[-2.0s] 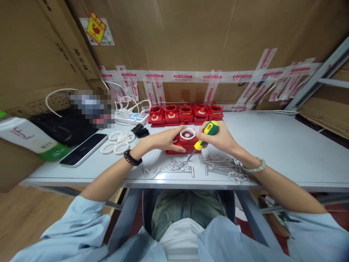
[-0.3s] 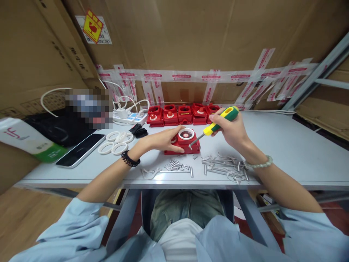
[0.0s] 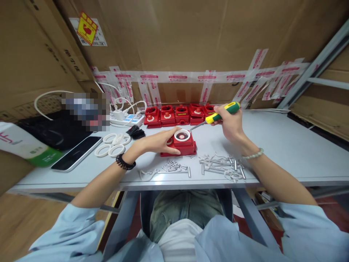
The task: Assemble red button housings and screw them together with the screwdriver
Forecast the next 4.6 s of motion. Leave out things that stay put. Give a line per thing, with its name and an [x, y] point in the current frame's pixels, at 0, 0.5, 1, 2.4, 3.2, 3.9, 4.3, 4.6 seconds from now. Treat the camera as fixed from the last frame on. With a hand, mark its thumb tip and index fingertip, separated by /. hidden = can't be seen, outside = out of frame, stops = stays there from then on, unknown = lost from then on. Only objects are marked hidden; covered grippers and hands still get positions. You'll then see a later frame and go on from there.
green and yellow screwdriver: [216, 117] [213, 118] [213, 119] [191, 113] stops
right hand: [213, 106]/[220, 111] [211, 109]/[216, 113] [211, 109]/[215, 113] [188, 105]/[185, 93] [189, 108]/[184, 91] [187, 106]/[186, 92] [187, 106]/[189, 91] [187, 111]/[188, 95]

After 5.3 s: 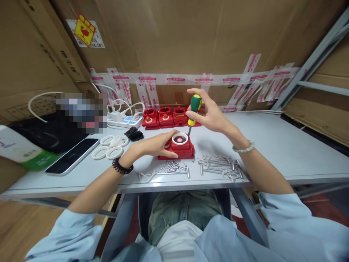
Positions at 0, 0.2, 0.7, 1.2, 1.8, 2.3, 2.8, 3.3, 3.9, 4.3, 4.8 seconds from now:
green and yellow screwdriver: [193, 116] [193, 115] [192, 115] [192, 115] [193, 116] [197, 143] [197, 139] [209, 119] [213, 118] [219, 122] [223, 135]
small silver screw: hidden hidden hidden hidden hidden hidden [194, 162] [191, 147] [191, 146] stops
right hand: [187, 114]/[187, 94] [186, 114]/[189, 98] [185, 114]/[186, 96] [185, 115]/[191, 98] [188, 118]/[191, 100] [195, 152]/[189, 133] [194, 146]/[189, 128] [204, 127]/[211, 104] [207, 123]/[218, 103] [217, 121]/[231, 108] [224, 131]/[240, 126]

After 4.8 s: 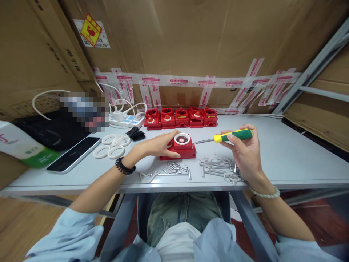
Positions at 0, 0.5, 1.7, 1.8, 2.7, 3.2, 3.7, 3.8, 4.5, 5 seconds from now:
green and yellow screwdriver: [225, 138] [225, 138] [205, 125] [201, 124] stops
right hand: [227, 134]/[242, 130] [226, 135]/[241, 130] [196, 124]/[203, 110] [192, 122]/[198, 109] [190, 119]/[192, 101] [193, 119]/[196, 104] [193, 124]/[191, 101] [193, 125]/[190, 103] [192, 122]/[195, 104] [194, 126]/[194, 105]

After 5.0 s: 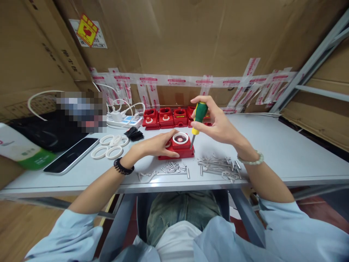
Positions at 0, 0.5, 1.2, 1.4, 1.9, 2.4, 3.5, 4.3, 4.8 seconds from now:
green and yellow screwdriver: [197, 122] [197, 122] [195, 123] [196, 123] [199, 123] [199, 122] [195, 131] [188, 139] [188, 139]
left hand: [181, 157]/[181, 137] [181, 157]/[181, 136] [181, 157]/[181, 137] [181, 157]/[182, 137] [174, 154]/[176, 135] [170, 154]/[170, 138] [175, 154]/[173, 141] [175, 153]/[173, 142] unknown
right hand: [191, 125]/[191, 105] [189, 124]/[192, 104] [194, 127]/[190, 103] [188, 129]/[192, 107] [191, 122]/[196, 107] [193, 124]/[195, 106] [187, 128]/[194, 115] [180, 138]/[182, 127] [180, 139]/[182, 127]

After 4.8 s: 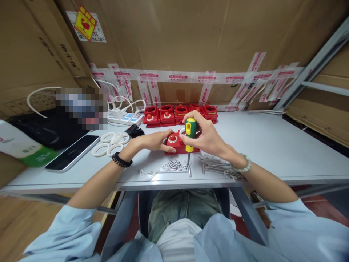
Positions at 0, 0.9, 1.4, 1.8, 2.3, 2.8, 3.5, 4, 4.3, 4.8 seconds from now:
green and yellow screwdriver: [190, 137] [194, 132] [193, 132] [193, 132] [195, 128] [194, 106] [191, 110] stops
red button housing with white ring: [182, 143] [182, 143] [182, 142] [181, 143] [182, 142] [192, 144] stops
small silver screw: hidden hidden hidden [184, 163] [182, 160] [176, 133] [174, 135] stops
right hand: [182, 137]/[184, 125] [184, 132]/[190, 119] [184, 130]/[191, 118] [183, 132]/[189, 120] [186, 125]/[194, 113] [186, 100]/[196, 89] [186, 103]/[194, 95] [185, 104]/[193, 95] [184, 107]/[190, 98] [184, 106]/[190, 97]

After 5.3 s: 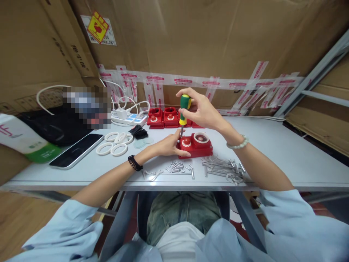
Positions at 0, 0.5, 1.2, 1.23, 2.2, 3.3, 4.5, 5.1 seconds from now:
green and yellow screwdriver: [189, 115] [183, 116] [182, 115] [181, 115] [183, 116] stops

